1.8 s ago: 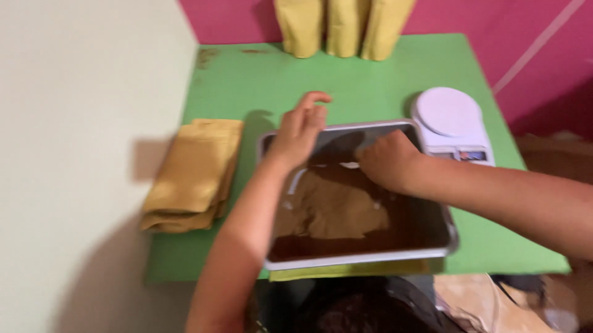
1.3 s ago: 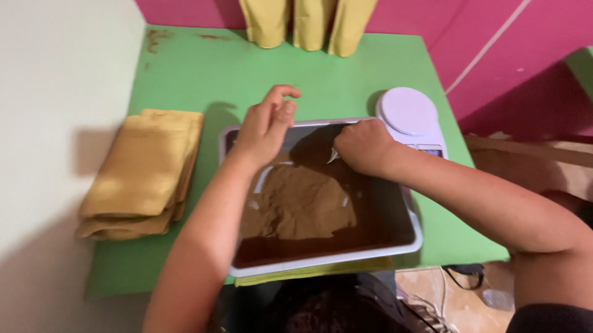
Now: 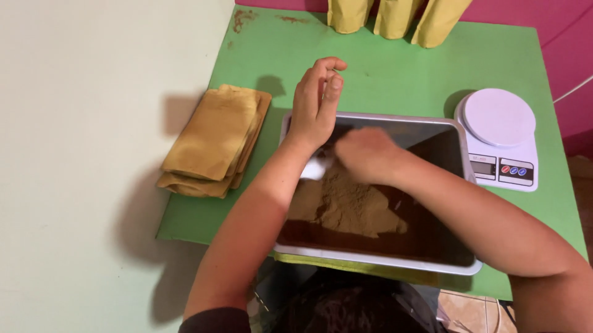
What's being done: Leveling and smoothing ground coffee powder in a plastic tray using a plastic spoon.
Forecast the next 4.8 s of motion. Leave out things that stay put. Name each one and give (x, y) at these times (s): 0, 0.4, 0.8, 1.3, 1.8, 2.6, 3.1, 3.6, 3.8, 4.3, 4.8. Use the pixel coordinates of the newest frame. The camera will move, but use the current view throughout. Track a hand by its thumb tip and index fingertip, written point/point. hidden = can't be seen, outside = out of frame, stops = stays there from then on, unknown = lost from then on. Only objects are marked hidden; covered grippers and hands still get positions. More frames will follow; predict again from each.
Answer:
white plastic spoon: (315, 168) (336, 150) (320, 151) (317, 154) (314, 157) (321, 178) (301, 205) (310, 215) (326, 161) (324, 160) (317, 162)
left hand: (336, 79)/(344, 71) (330, 76)/(340, 64) (332, 74)/(343, 64) (320, 75)/(335, 62) (323, 77)/(338, 64) (323, 81)/(338, 68) (327, 81)/(341, 67) (328, 84)/(343, 71) (331, 83)/(345, 74) (334, 85)/(346, 75) (340, 84)/(350, 82)
right hand: (352, 163)/(356, 166) (358, 148)/(360, 152) (336, 148)/(340, 153) (334, 145)/(347, 146) (335, 140)/(331, 138) (331, 166)/(323, 170) (316, 194)/(302, 198) (316, 204)/(307, 211) (341, 147)/(337, 149) (344, 150)/(345, 146) (338, 154)/(330, 152)

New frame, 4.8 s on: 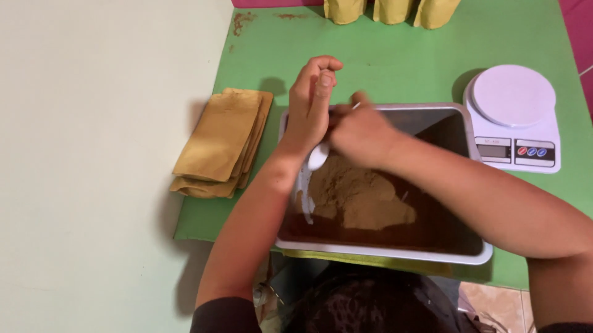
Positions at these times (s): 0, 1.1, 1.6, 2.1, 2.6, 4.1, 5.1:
white plastic spoon: (320, 154) (333, 188) (327, 176) (302, 192) (297, 209) (332, 157) (350, 152)
left hand: (326, 74)/(340, 70) (323, 76)/(341, 73) (320, 78)/(340, 82) (322, 78)/(341, 83) (319, 78)/(340, 79) (321, 75)/(341, 74) (313, 78)/(336, 74)
right hand: (341, 145)/(332, 143) (339, 175)/(329, 184) (337, 156)/(323, 168) (326, 173)/(319, 172) (309, 186)/(315, 196) (343, 148)/(339, 143) (361, 139)/(353, 148)

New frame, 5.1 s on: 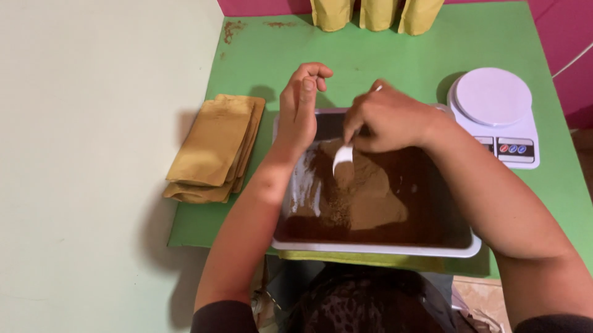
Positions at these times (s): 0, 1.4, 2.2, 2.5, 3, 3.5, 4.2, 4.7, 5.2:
white plastic spoon: (345, 154) (397, 181) (390, 186) (373, 135) (326, 170) (331, 160) (358, 190) (396, 149) (394, 196)
left hand: (308, 81)/(329, 77) (320, 81)/(342, 80) (326, 78)/(340, 77) (324, 80)/(338, 78) (322, 81)/(337, 78) (320, 82)/(342, 81) (319, 81)/(340, 82) (318, 82)/(342, 82) (320, 80)/(338, 79)
right hand: (355, 140)/(347, 150) (400, 180)/(396, 185) (391, 186)/(394, 187) (396, 136)/(399, 138) (343, 164)/(339, 163) (352, 161)/(341, 167) (373, 185)/(355, 192) (415, 144)/(404, 144) (394, 200)/(389, 205)

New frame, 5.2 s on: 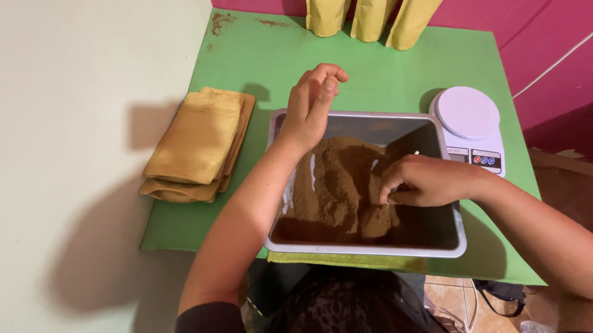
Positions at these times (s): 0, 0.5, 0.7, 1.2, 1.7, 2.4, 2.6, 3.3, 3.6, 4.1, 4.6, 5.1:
white plastic spoon: (386, 199) (365, 135) (373, 158) (381, 195) (384, 147) (369, 168) (380, 142) (378, 195) (377, 144) (384, 209) (379, 149) (400, 161)
right hand: (387, 202)/(381, 208) (382, 133)/(383, 139) (384, 155)/(381, 159) (383, 194)/(377, 201) (398, 138)/(397, 144) (385, 170)/(378, 175) (406, 142)/(394, 142) (387, 192)/(387, 196) (396, 138)/(393, 142) (390, 204)/(397, 199) (407, 146)/(401, 147) (413, 157)/(414, 161)

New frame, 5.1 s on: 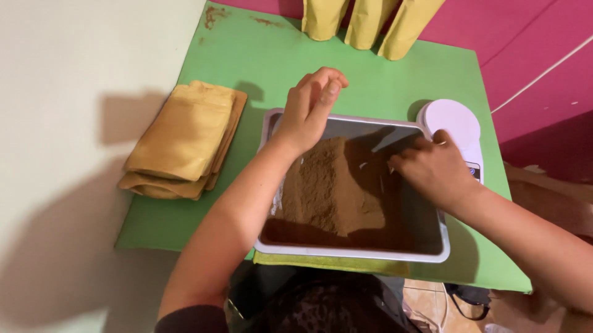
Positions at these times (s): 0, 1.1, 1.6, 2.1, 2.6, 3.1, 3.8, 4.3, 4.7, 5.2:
white plastic spoon: (392, 167) (393, 203) (374, 187) (384, 195) (391, 215) (368, 191) (377, 217) (325, 145) (297, 189) (342, 196)
left hand: (335, 84)/(344, 87) (342, 81)/(350, 84) (341, 85)/(349, 87) (341, 83)/(348, 88) (342, 86)/(354, 94) (345, 87)/(349, 96) (347, 88)/(352, 97) (336, 84)/(344, 82) (322, 82)/(337, 86) (322, 82)/(338, 87)
right hand: (405, 164)/(405, 167) (406, 191)/(407, 200) (384, 181)/(380, 187) (398, 192)/(395, 197) (404, 212)/(402, 215) (374, 197)/(380, 197) (381, 216)/(385, 212) (340, 143)/(332, 138) (329, 180)/(319, 183) (349, 191)/(350, 192)

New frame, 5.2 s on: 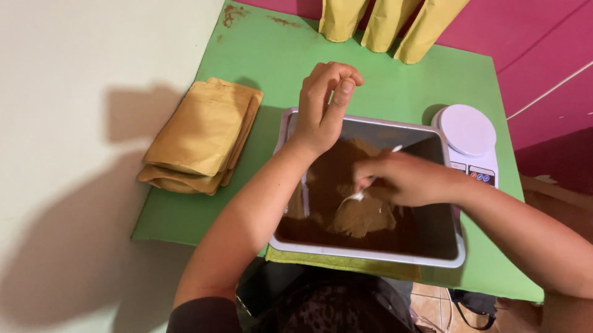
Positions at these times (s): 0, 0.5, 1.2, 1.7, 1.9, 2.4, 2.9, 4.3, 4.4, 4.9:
white plastic spoon: (357, 196) (371, 119) (349, 209) (345, 143) (317, 163) (343, 207) (343, 151) (388, 221) (385, 226) (400, 174)
left hand: (347, 82)/(360, 87) (349, 81)/(359, 88) (360, 86)/(361, 95) (360, 86)/(358, 96) (359, 85)/(359, 93) (375, 101)/(373, 107) (366, 117)/(361, 111) (355, 131)/(346, 120) stops
right hand: (364, 191)/(365, 192) (355, 143)/(345, 141) (359, 205)/(364, 202) (372, 149)/(368, 148) (340, 159)/(338, 162) (352, 202)/(360, 201) (360, 149)/(358, 151) (397, 217)/(400, 214) (396, 222)/(398, 216) (412, 159)/(405, 161)

